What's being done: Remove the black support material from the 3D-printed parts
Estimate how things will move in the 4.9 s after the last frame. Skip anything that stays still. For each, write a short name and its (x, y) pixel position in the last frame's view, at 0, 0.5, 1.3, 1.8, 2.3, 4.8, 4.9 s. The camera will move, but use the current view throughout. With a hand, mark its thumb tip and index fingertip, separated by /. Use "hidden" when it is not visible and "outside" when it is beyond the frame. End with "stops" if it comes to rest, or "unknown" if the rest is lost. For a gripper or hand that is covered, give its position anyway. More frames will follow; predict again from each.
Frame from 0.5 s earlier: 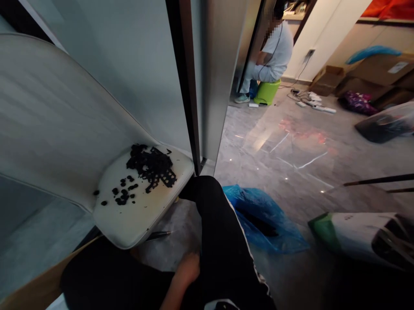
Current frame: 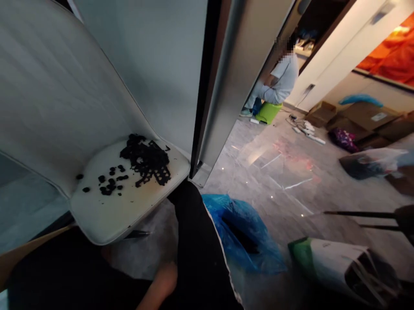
bunch of black lattice scraps: (151, 163) (151, 163) (146, 159) (160, 158) (156, 184) (241, 220) (241, 220)
blue plastic bag: (241, 232) (241, 232) (241, 232) (241, 232) (241, 232) (246, 224) (252, 224)
left hand: (190, 275)/(187, 264) (176, 225)/(177, 224) (154, 185)/(156, 177) (148, 176)/(152, 177) (141, 170)/(157, 166) (242, 250)/(238, 246) (244, 261)/(240, 256)

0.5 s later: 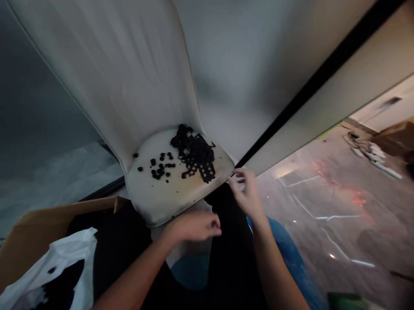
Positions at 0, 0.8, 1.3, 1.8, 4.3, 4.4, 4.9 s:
bunch of black lattice scraps: (198, 158) (196, 151) (211, 154) (213, 183) (283, 247) stops
blue plastic bag: (288, 258) (288, 258) (288, 258) (288, 258) (284, 253) (293, 256) (282, 233)
left hand: (219, 231)/(218, 229) (199, 180)/(201, 172) (196, 169)/(199, 171) (197, 163)/(209, 161) (276, 281)/(270, 274) (279, 296)/(272, 288) (275, 297)/(271, 286)
right hand: (228, 178)/(233, 170) (195, 160)/(207, 143) (218, 148)/(219, 150) (214, 173)/(211, 176) (349, 260)/(337, 253) (370, 265)/(358, 257) (286, 224)/(282, 222)

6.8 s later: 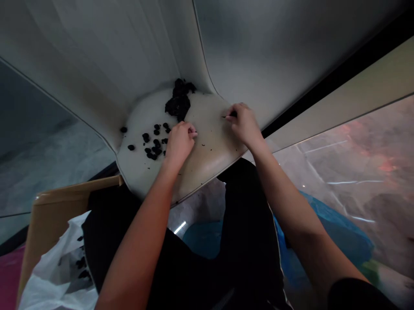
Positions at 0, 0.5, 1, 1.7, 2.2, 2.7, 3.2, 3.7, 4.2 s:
small black scrap: (230, 115) (232, 125) (277, 196) hidden hidden hidden hidden hidden hidden
left hand: (192, 134)/(197, 136) (200, 144)/(205, 147) (203, 143)/(202, 145) (311, 211)/(310, 215) (283, 229)/(279, 221) (283, 227)/(279, 219) (292, 231)/(288, 222) (289, 227)/(283, 218) (296, 216)/(288, 211)
right hand: (227, 118)/(225, 119) (228, 122)/(231, 125) (273, 191)/(270, 194) (300, 223)/(298, 219) (285, 221)/(286, 220) (282, 221)/(284, 220) (282, 216)/(283, 214) (282, 212)/(281, 212) (284, 216)/(282, 215)

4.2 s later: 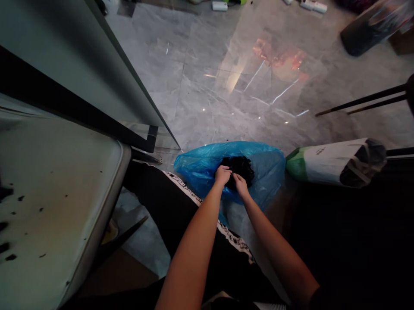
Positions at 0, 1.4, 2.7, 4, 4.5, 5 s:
left hand: (234, 167)/(230, 166) (236, 162)/(233, 160) outside outside outside outside
right hand: (230, 171)/(231, 170) (227, 157)/(227, 154) unknown

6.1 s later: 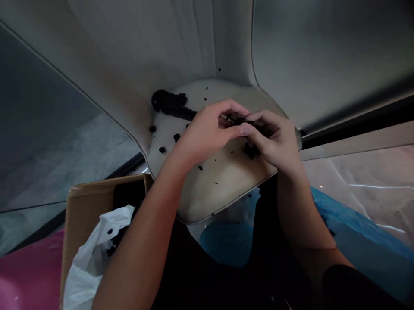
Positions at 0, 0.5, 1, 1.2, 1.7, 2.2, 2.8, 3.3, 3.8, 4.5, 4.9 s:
black printed strip with lattice: (246, 127) (248, 130) (249, 126) (250, 131) (246, 133) (249, 137) (224, 142) (253, 174) (226, 135) (231, 132) (231, 136)
left hand: (251, 123)/(251, 120) (239, 120)/(244, 118) (248, 126)/(246, 118) (248, 125)/(244, 122) (247, 125)/(246, 123) (251, 122)/(248, 122) (234, 128)/(230, 128) (275, 175)/(267, 170) (231, 114)/(224, 113) (244, 114)/(217, 135) (243, 121)/(217, 137)
right hand: (239, 128)/(241, 129) (236, 136)/(243, 131) (248, 127)/(250, 131) (252, 121)/(251, 126) (241, 129)/(248, 124) (262, 117)/(251, 116) (246, 119)/(251, 115) unknown

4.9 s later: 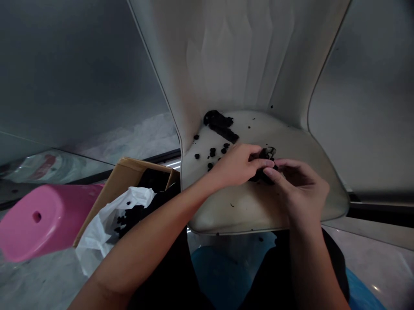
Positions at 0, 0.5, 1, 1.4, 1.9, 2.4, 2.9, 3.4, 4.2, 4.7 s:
black printed strip with lattice: (264, 168) (270, 176) (268, 174) (271, 172) (276, 172) (271, 170) (276, 177) (281, 179) (287, 187) (269, 177)
small black hexagonal piece: hidden hidden hidden hidden hidden hidden hidden hidden (308, 173) (297, 163)
left hand: (282, 159)/(251, 164) (289, 176)/(258, 176) (293, 178)/(272, 176) (294, 175)/(273, 175) (286, 172)/(273, 174) (284, 170)/(268, 172) (288, 188)/(273, 185) (286, 187)/(274, 175) (288, 185)/(287, 190) (270, 184)/(262, 175)
right hand: (263, 169)/(273, 162) (270, 181)/(278, 176) (272, 176)/(288, 172) (270, 176)/(291, 171) (268, 179)/(283, 173) (278, 181)/(282, 170) (276, 187)/(275, 179) (279, 193)/(276, 179) (313, 180)/(301, 176) (293, 162)/(305, 159)

